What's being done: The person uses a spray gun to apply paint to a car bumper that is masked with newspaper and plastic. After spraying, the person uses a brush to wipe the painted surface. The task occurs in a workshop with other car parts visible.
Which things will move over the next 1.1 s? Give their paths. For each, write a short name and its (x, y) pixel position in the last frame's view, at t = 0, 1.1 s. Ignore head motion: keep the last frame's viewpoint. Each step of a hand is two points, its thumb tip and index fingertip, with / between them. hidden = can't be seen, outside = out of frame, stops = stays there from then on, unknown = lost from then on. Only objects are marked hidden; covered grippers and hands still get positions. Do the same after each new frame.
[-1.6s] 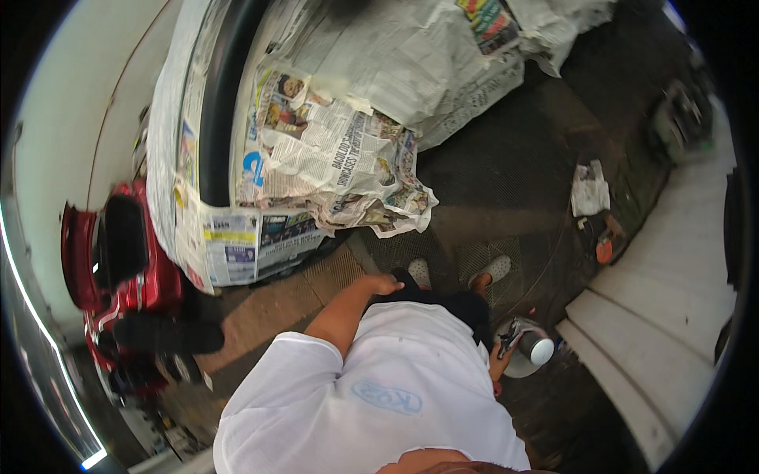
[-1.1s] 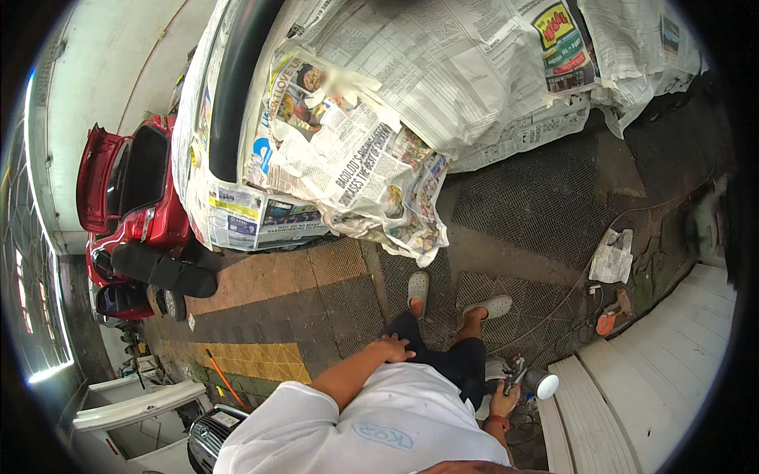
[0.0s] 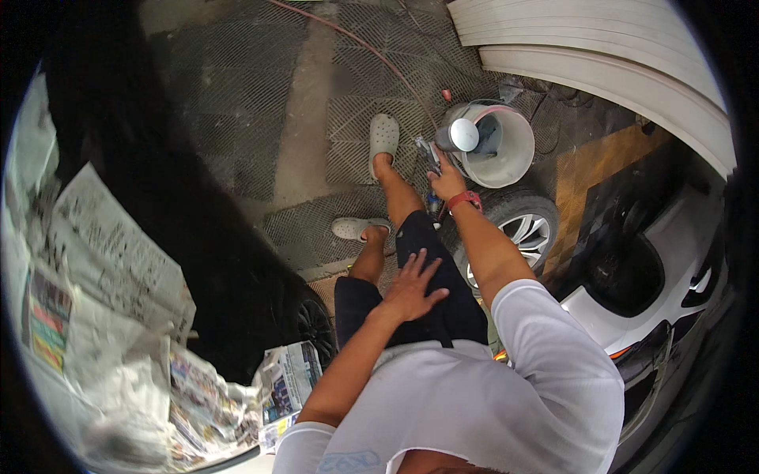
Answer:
silver paint spray gun: (445, 142) (441, 91)
left hand: (446, 291)/(437, 260) (471, 242)/(466, 226)
right hand: (430, 173)/(435, 141) (428, 105)/(447, 99)

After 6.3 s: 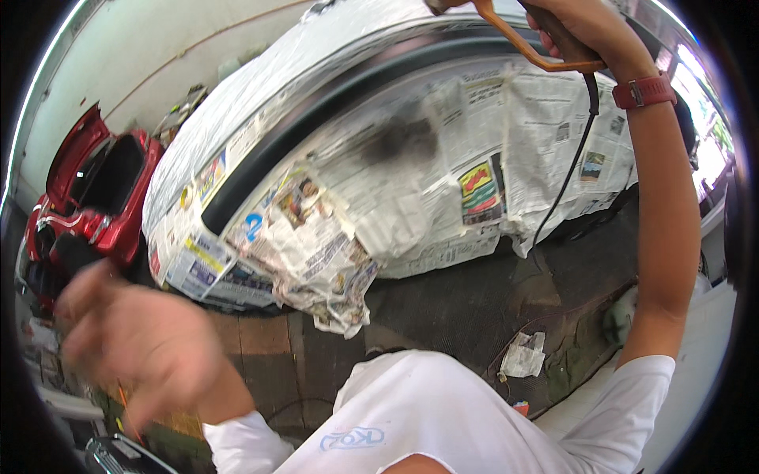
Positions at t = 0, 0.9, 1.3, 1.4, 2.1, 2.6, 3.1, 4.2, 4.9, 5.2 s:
orange heat gun: (522, 14) (593, 21) (391, 5) (336, 22) (419, 28) (626, 33) (613, 69) (577, 166) (436, 203) (546, 82)
left hand: (160, 374)/(117, 287) (351, 360)/(347, 363) (348, 354)/(344, 358) (347, 356)/(343, 360) (345, 350)/(342, 354) (345, 354)/(341, 357) (344, 359)/(341, 362) (343, 370)/(337, 372) (361, 365)/(355, 367) (355, 347)/(353, 347)
right hand: outside/(527, 10) (597, 39)/(602, 49) (408, 32)/(422, 38) (350, 55)/(370, 51) (457, 54)/(463, 51) (625, 45)/(633, 60) (613, 96)/(616, 100) (543, 220)/(562, 192) (471, 249)/(474, 205) (562, 123)/(568, 113)

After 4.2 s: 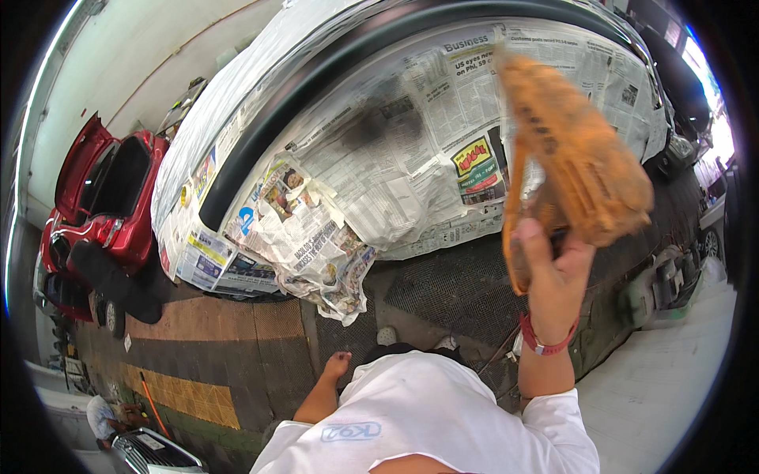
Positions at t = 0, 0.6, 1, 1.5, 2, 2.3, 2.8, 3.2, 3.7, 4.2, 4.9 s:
orange heat gun: (574, 154) (407, 198) (534, 51) outside outside (243, 25) outside outside hidden outside (481, 48)
left hand: (350, 353)/(345, 355) (368, 348)/(363, 350) (363, 330)/(362, 329) (359, 324)/(361, 321) (360, 331)/(360, 327) (360, 333)/(357, 333) (360, 335)/(358, 337) (359, 336)/(358, 340) (359, 341)/(356, 344) (351, 333)/(349, 335) (351, 341)/(346, 346)
right hand: (529, 219)/(556, 185) (440, 251)/(449, 200) (551, 101)/(564, 88) outside outside outside outside outside unknown

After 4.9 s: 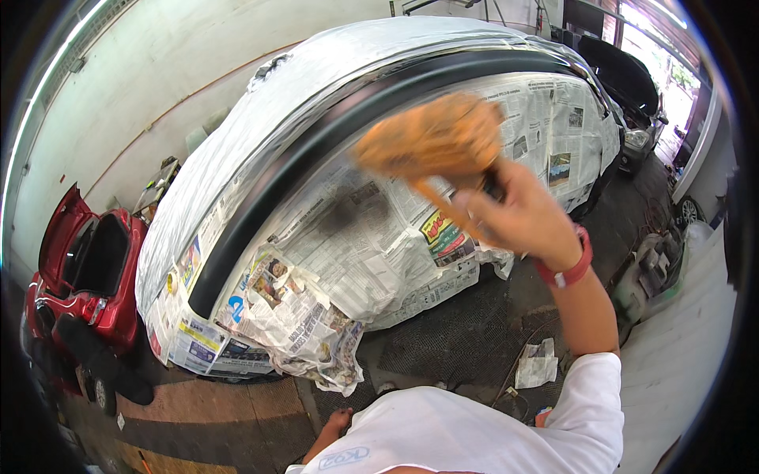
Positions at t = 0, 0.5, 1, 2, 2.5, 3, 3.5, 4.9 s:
orange heat gun: (435, 142) (623, 103) (525, 180) (568, 109) (599, 70) (511, 39) (450, 7) (467, 44)
left hand: (353, 409)/(350, 413) (352, 410)/(348, 412) (350, 410)/(343, 411) (419, 372)/(410, 371) (418, 348)/(412, 354) (412, 347)/(409, 355) (416, 340)/(413, 348) (420, 364)/(411, 379)
right hand: (458, 198)/(457, 166) (602, 127)/(610, 121) (530, 238)/(529, 213) (593, 161)/(585, 141) (619, 102)/(622, 97) (548, 54)/(549, 49) outside (525, 52)/(513, 33)

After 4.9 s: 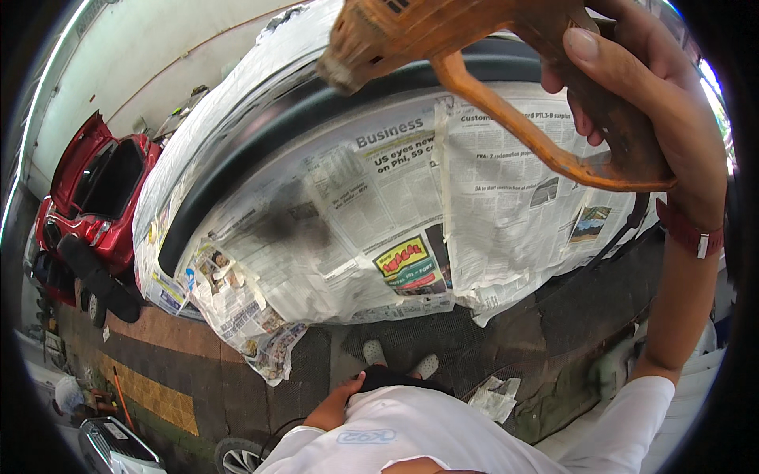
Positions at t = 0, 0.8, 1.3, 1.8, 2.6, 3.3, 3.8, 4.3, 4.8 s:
orange heat gun: (451, 24) (469, 78) (135, 296) (120, 271) (87, 231) (112, 148) outside (320, 89) (216, 377)
left hand: (365, 370)/(356, 378) (290, 387)/(290, 393) (282, 388)/(282, 389) (279, 384)/(280, 385) (277, 379)/(279, 382) (278, 379)/(281, 381) (278, 374)/(280, 377) (276, 376)/(276, 377) (280, 390)/(280, 391)
right hand: (578, 68)/(566, 21) (483, 206)/(527, 174) (146, 345)/(150, 322) (129, 318)/(139, 290) (86, 267)/(101, 239) (99, 167)/(122, 135) outside (303, 301)/(441, 263) (212, 412)/(221, 391)

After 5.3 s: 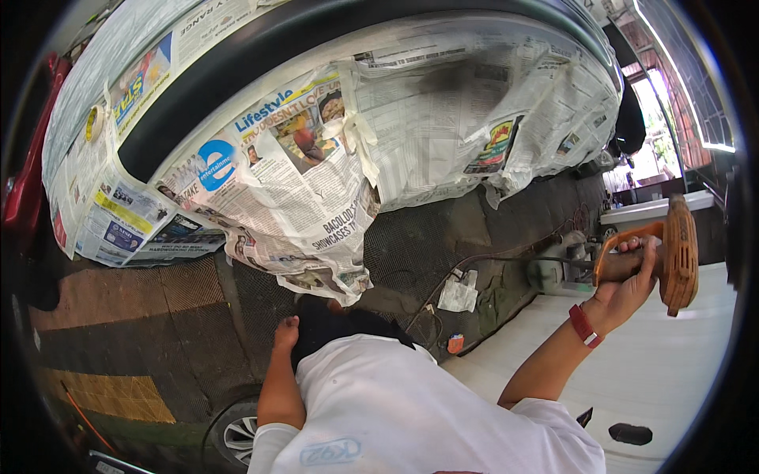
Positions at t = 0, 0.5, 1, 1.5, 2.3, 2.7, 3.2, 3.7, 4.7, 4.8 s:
orange heat gun: (674, 255) (623, 201) (648, 142) (665, 97) (660, 55) (682, 82) (661, 23) hidden (672, 136) (666, 135)
left hand: (295, 317)/(290, 319) (258, 311)/(255, 312) (242, 288)/(242, 291) (247, 284)/(244, 288) (243, 278)/(240, 282) (236, 282)/(233, 285) (234, 282)/(232, 290) (237, 277)/(232, 282) (230, 278)/(223, 279) (228, 277)/(221, 280)
right hand: (650, 240)/(647, 237) (588, 273)/(610, 237) (637, 198)/(646, 189) (667, 176)/(669, 167) (670, 82)/(667, 94) (671, 80)/(677, 102) (661, 36)/(660, 47) unknown

